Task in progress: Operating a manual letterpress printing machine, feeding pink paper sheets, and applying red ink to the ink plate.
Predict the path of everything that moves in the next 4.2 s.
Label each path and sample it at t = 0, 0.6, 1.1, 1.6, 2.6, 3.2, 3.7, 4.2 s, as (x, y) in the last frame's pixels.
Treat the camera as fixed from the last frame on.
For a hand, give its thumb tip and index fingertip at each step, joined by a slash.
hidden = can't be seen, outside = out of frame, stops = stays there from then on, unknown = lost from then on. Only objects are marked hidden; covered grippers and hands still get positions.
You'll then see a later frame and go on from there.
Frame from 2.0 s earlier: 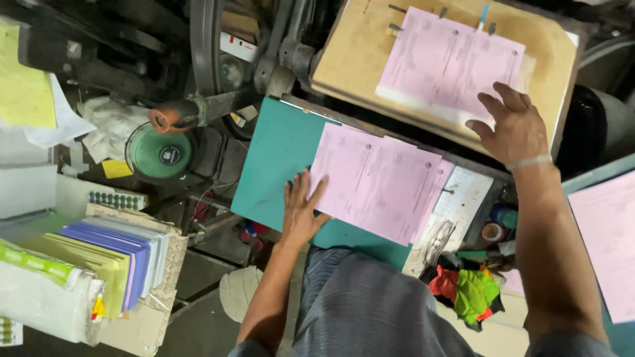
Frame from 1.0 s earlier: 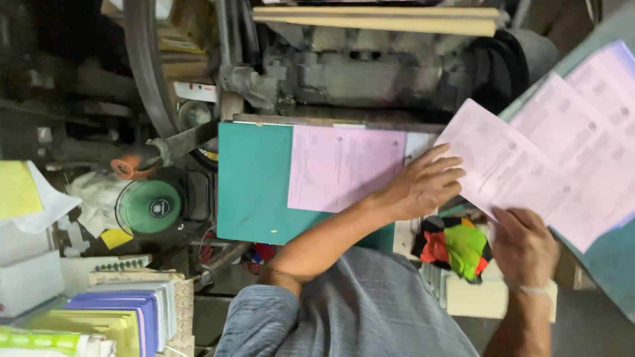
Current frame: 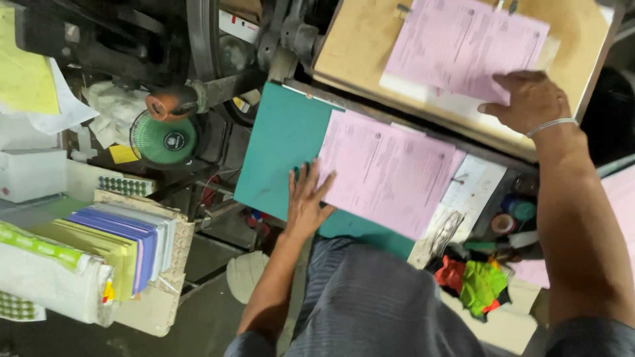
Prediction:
pink printed sheet: (466, 52) hidden hidden (413, 132) (363, 175) (363, 175) (363, 175) hidden
pink printed sheet: (621, 208) (568, 193) (552, 207) (491, 80) hidden hidden (435, 100) (389, 164)
pink printed sheet: hidden hidden hidden hidden (572, 213) (548, 218) (480, 52) (472, 59)
left hand: (334, 206)/(333, 174) (346, 179)/(345, 146) (494, 204)/(499, 206) (355, 121)/(365, 106) (387, 231)/(396, 205) (513, 185)/(518, 163) (383, 120)/(391, 108) (343, 209)/(331, 163)
right hand: (482, 108)/(496, 77) (547, 251)/(560, 248) (542, 295)/(541, 285) (533, 152)/(527, 146) (563, 253)/(582, 237) unknown

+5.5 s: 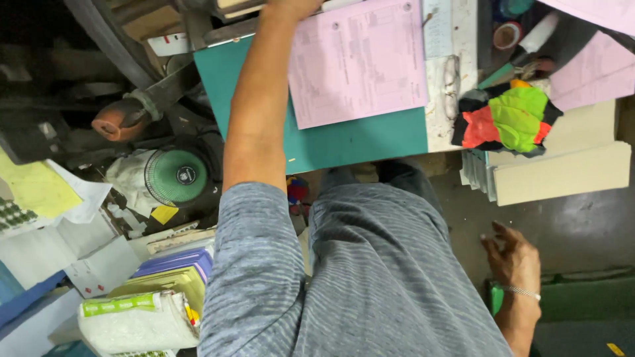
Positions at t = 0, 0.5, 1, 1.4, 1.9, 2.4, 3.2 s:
pink printed sheet: hidden (302, 81) (321, 90) stops
press lever with orange handle: (121, 120) (121, 120) (79, 129) outside outside stops
right hand: (485, 236)/(496, 221) (394, 197)/(401, 179) (382, 219)/(387, 200) (377, 237)/(384, 227) (387, 195)/(390, 183) (375, 150)/(380, 141) (433, 203)/(431, 197)

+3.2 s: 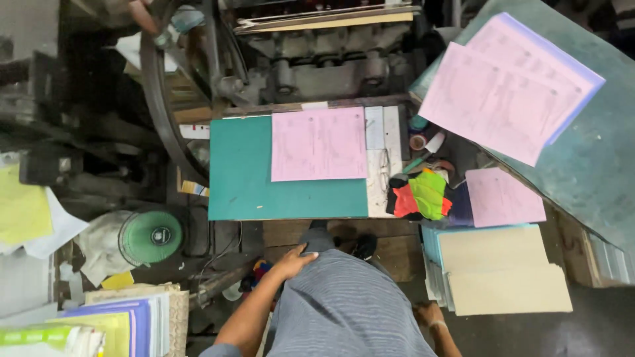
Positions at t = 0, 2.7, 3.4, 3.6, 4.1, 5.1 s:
left hand: (316, 254)/(307, 242) (439, 297)/(434, 280) (470, 330)/(461, 326) (505, 343)/(496, 341) (564, 338)/(557, 334) (579, 230)/(574, 226)

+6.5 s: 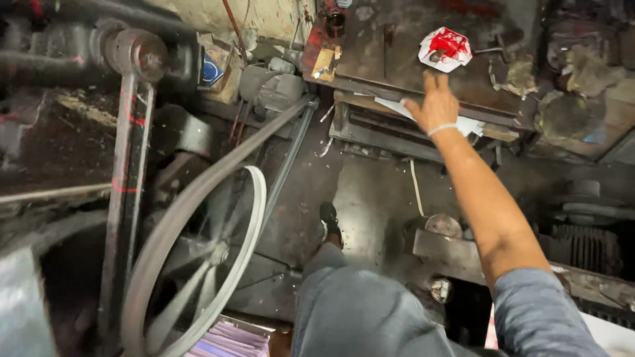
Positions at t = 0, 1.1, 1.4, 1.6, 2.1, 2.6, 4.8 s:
ink knife with wooden handle: hidden (430, 80) (435, 87) (427, 82) (411, 76) (415, 48) hidden
white paper tray of red ink: (444, 50) (444, 50) (387, 54) (375, 34) outside outside hidden
left hand: (298, 336)/(299, 334) (259, 255)/(257, 256) (256, 246)/(256, 246) (263, 242)/(263, 242) (274, 241)/(270, 242) (294, 236)/(290, 236) (291, 227)/(293, 232)
right hand: (404, 101)/(427, 70) (436, 80)/(438, 75) (438, 91)/(441, 84) (429, 87)/(433, 80) (413, 80)/(416, 74) (428, 53)/(424, 53) unknown

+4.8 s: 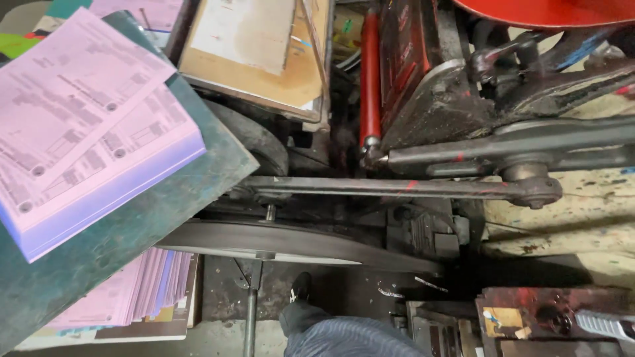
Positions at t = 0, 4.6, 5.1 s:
left hand: (272, 337)/(266, 337) (258, 333)/(254, 333) (269, 334)/(267, 335)

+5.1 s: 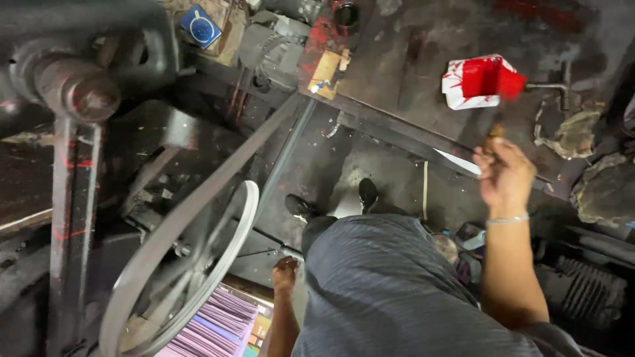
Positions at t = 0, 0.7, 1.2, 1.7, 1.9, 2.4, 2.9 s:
ink knife with wooden handle: (499, 121) (482, 102) hidden hidden hidden hidden hidden
left hand: (295, 257)/(295, 258) (311, 311)/(304, 311) (299, 316)/(293, 318) (285, 346)/(282, 347) outside outside outside
right hand: (500, 143)/(498, 142) (493, 103)/(484, 105) unknown

